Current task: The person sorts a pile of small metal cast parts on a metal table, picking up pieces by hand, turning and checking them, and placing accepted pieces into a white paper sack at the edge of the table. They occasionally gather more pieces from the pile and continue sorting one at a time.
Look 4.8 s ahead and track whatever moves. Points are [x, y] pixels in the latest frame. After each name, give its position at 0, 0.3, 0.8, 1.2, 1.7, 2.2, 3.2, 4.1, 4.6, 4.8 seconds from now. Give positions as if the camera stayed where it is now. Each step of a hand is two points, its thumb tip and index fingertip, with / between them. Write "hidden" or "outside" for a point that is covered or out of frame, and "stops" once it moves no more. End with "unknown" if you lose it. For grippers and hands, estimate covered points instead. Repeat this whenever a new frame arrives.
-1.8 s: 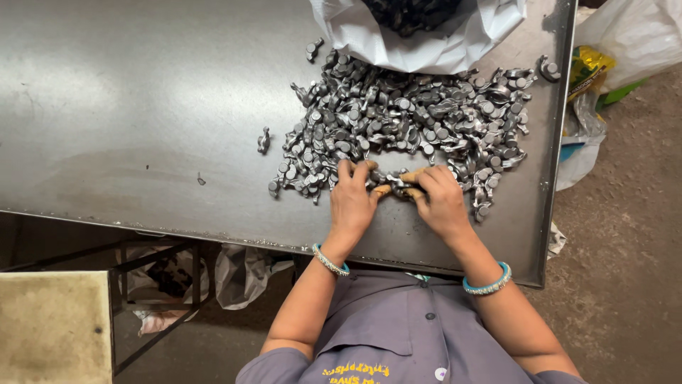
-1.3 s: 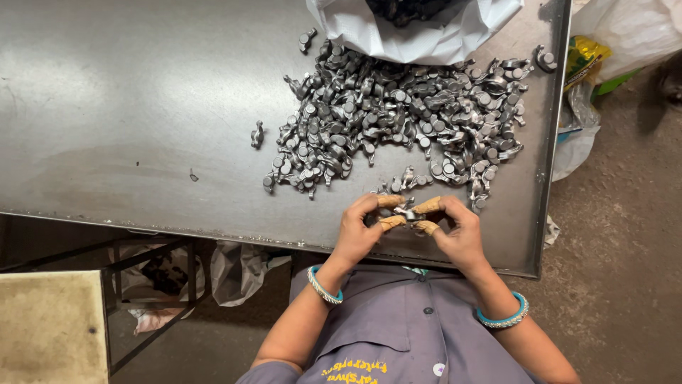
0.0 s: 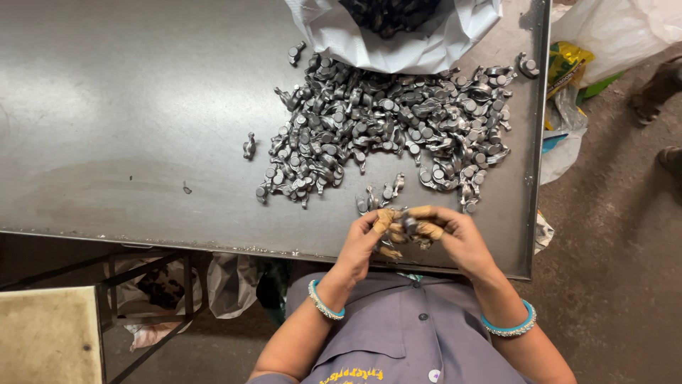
handful of small metal cast parts: [386, 235] [373, 234] [339, 225] [364, 231] [352, 227] [383, 241] [360, 230] [397, 34] hidden hidden
small metal rocker casting: hidden hidden hidden hidden hidden hidden hidden [374, 206] [417, 204] [414, 213]
left hand: [387, 219]/[398, 215] [373, 218]/[380, 213] [350, 218]/[352, 206] [365, 207]/[377, 210] [349, 206]/[358, 205] [377, 217]/[389, 215] [358, 209]/[372, 210] [350, 14]/[392, 19] [404, 193]/[401, 171] [401, 220]/[395, 206]
right hand: [421, 227]/[414, 213] [409, 196]/[395, 177] [414, 220]/[423, 199] [424, 218]/[416, 206] [411, 225]/[413, 213] [410, 211]/[406, 196] [438, 211]/[418, 207] [391, 210]/[379, 193] [428, 209]/[434, 189] [427, 214]/[433, 196]

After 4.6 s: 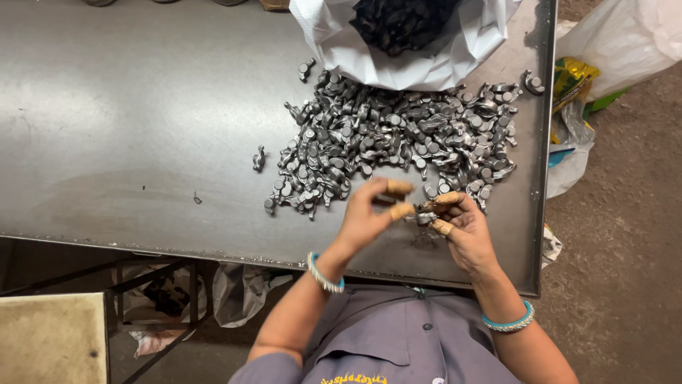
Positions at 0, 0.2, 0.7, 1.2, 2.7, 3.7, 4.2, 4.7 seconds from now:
small metal rocker casting: [423, 218] [420, 227] [417, 230] [338, 224] hidden hidden hidden hidden
left hand: [411, 207]/[407, 185] [407, 233]/[402, 220] [403, 239]/[399, 230] [339, 232]/[326, 230] [361, 225]/[359, 216] [348, 229]/[328, 205] [389, 225]/[368, 205] [372, 215]/[393, 231]
right hand: [434, 222]/[440, 203] [433, 228]/[439, 209] [430, 235]/[434, 215] [395, 234]/[390, 212] [414, 222]/[405, 217] [383, 213]/[365, 198] [449, 231]/[435, 211] [424, 218]/[420, 197]

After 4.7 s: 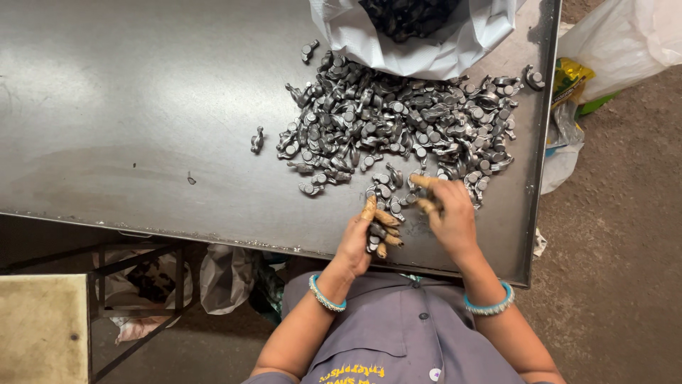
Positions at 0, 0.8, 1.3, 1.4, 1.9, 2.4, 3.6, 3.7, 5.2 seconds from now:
handful of small metal cast parts: [375, 237] [364, 231] [378, 239] [380, 239] [347, 228] [356, 229] [358, 230] [360, 230] [294, 242]
small metal rocker casting: hidden hidden hidden hidden [387, 221] [403, 224] [415, 220] [415, 219] hidden
left hand: [369, 202]/[390, 219] [367, 209]/[378, 215] [379, 210]/[396, 214] [375, 208]/[394, 215] [345, 208]/[350, 205] [359, 210]/[363, 206] [368, 215]/[370, 195] [370, 216]/[371, 197] [305, 227]/[302, 222]
right hand: [421, 207]/[418, 186] [411, 221]/[415, 206] [423, 216]/[413, 213] [415, 218]/[408, 211] [403, 226]/[400, 212] [416, 229]/[414, 213] [433, 220]/[428, 200] [434, 226]/[431, 204] [402, 227]/[412, 197]

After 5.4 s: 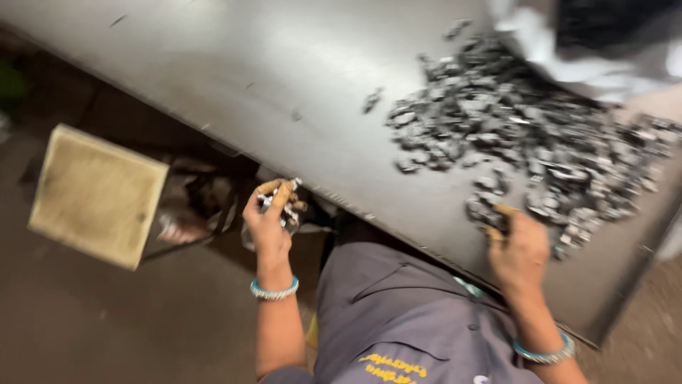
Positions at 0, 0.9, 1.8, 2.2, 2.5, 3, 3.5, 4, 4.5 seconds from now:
handful of small metal cast parts: [282, 209] [264, 191] [423, 230] [435, 229] [445, 235] [445, 240] [405, 224] [244, 233] [250, 236]
small metal rocker casting: hidden hidden [476, 217] [487, 238] [487, 233] [488, 236] [439, 218] [251, 203] hidden
left hand: [287, 185]/[282, 183] [257, 168]/[255, 156] [435, 216]/[439, 211] [458, 235]/[458, 223] [473, 244]/[470, 237] [464, 230]/[469, 228] [424, 218]/[421, 217] [245, 208]/[242, 209] [239, 209]/[239, 211]
right hand: [489, 228]/[506, 208] [509, 237]/[519, 225] [483, 226]/[480, 213] [490, 238]/[492, 226] [504, 238]/[504, 226] [508, 239]/[501, 229] [474, 230]/[483, 209] [463, 220]/[480, 202] [480, 218]/[485, 207]

